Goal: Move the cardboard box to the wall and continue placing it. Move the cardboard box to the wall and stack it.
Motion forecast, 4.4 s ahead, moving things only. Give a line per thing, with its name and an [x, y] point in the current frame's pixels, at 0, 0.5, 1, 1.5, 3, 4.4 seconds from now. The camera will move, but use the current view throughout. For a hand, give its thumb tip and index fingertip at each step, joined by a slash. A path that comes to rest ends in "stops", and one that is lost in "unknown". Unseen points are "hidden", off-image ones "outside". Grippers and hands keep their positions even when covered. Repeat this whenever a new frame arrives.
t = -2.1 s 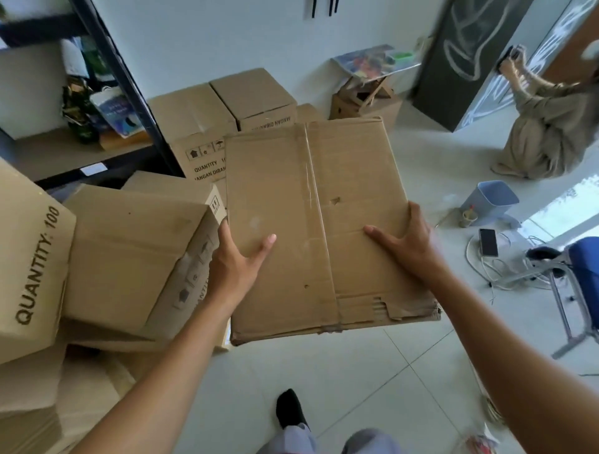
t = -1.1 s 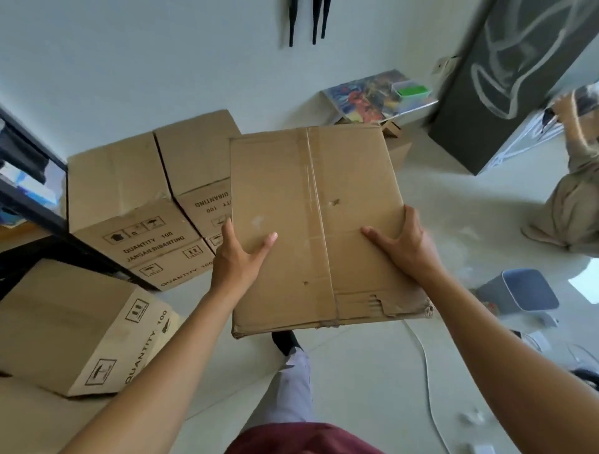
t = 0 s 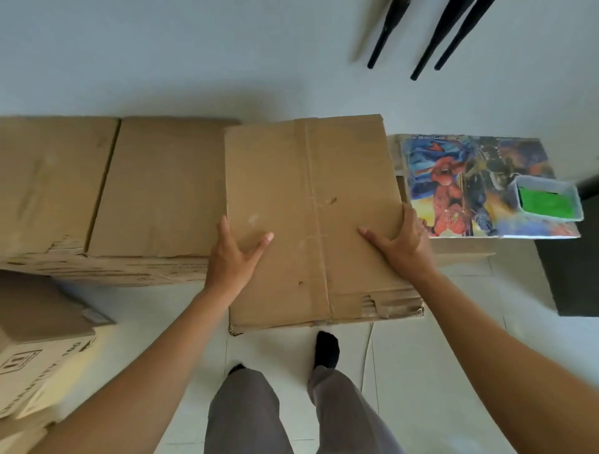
worn cardboard box with torn corner: [318, 223] [306, 206] [301, 201] [304, 201] [288, 195] [288, 195]
left hand: [272, 233]/[223, 212] [276, 209]/[242, 195] [272, 213]/[255, 192] [280, 245]/[263, 221] [186, 301]/[139, 279] unknown
right hand: [359, 229]/[397, 208] [338, 208]/[366, 194] [329, 205]/[353, 181] [328, 243]/[334, 221] [222, 293]/[238, 252] unknown

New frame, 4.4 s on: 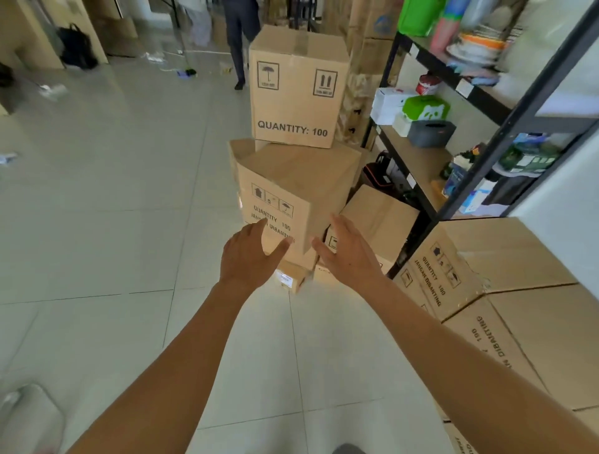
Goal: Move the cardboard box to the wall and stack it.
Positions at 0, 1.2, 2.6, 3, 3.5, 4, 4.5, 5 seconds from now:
cardboard box with umbrella and arrow symbols: [298, 89] [273, 45] [307, 52] [327, 54] [349, 89] [428, 167] [535, 238] [535, 238]
left hand: [288, 236]/[263, 215] [262, 24]/[248, 17] [288, 27]/[275, 34] [302, 22]/[298, 23] [309, 42]/[317, 43] [388, 99]/[398, 89] [503, 166]/[500, 148] [523, 185]/[514, 173]
right hand: [312, 234]/[329, 213] [309, 33]/[327, 38] [329, 33]/[344, 49] [345, 24]/[378, 44] [357, 59]/[399, 81] [438, 139]/[484, 179] [591, 237]/outside [585, 236]/outside

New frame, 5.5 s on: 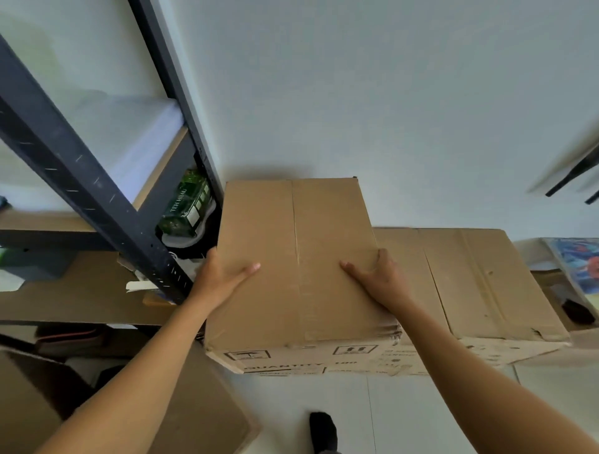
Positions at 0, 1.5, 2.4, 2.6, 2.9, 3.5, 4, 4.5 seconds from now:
cardboard box with umbrella and arrow symbols: [299, 271] [281, 242] [274, 233] [278, 243] stops
left hand: [258, 265]/[230, 251] [251, 296]/[232, 249] [239, 324]/[211, 277] [234, 368]/[201, 326] outside/[188, 416] outside unknown
right hand: [342, 261]/[367, 259] [291, 290]/[309, 255] [283, 326]/[291, 282] [264, 355]/[271, 309] [255, 437]/[253, 378] outside unknown

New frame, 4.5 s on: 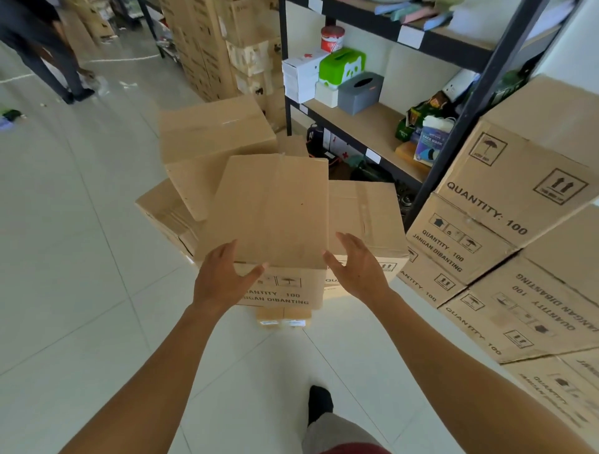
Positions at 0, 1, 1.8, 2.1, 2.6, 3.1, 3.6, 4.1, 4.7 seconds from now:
cardboard box printed JANGAN DIBANTING: [270, 225] [285, 241] [296, 238] [339, 238] [477, 297] outside outside outside [579, 250]
left hand: [264, 262]/[234, 237] [240, 207]/[225, 200] [241, 202]/[236, 193] [270, 211]/[265, 196] [453, 284]/[434, 256] outside outside outside outside
right hand: [323, 250]/[339, 233] [298, 208]/[331, 205] [312, 214]/[337, 218] [368, 232]/[395, 235] outside outside outside outside outside

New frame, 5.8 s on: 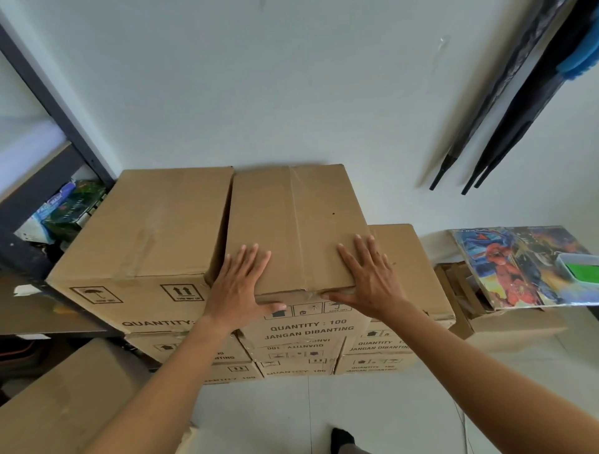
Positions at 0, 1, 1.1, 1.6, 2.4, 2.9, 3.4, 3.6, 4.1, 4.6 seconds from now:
cardboard box printed JANGAN DIBANTING: [298, 245] [292, 233] [294, 230] [288, 234] stops
left hand: [287, 306]/[267, 249] [253, 295]/[232, 252] [246, 307]/[222, 264] [205, 387]/[173, 355] outside unknown
right hand: [325, 295]/[341, 241] [300, 275]/[315, 241] [295, 286]/[299, 254] [224, 378]/[225, 333] outside unknown

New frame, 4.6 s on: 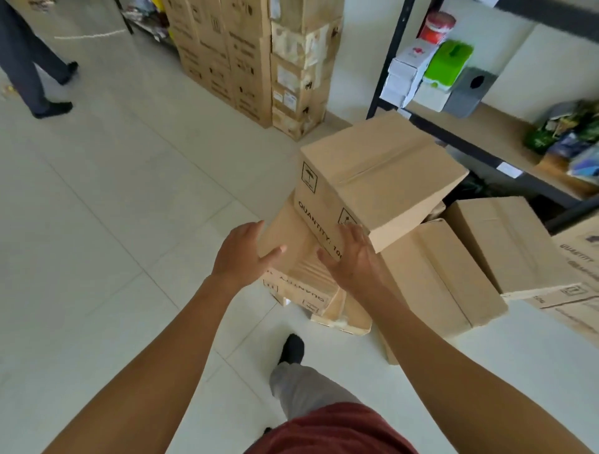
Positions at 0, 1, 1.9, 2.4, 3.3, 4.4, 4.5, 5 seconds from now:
cardboard box with clear-taped seam: [374, 183] [374, 183] [376, 180] [375, 183] [385, 188] outside outside outside
left hand: [282, 244]/[262, 218] [330, 139]/[340, 123] [361, 148]/[360, 119] [360, 150]/[356, 121] [348, 141]/[355, 107] outside/[585, 251] outside outside
right hand: [318, 246]/[339, 223] [353, 159]/[385, 162] [389, 176]/[435, 191] [388, 178]/[423, 200] [368, 184]/[423, 221] outside outside outside

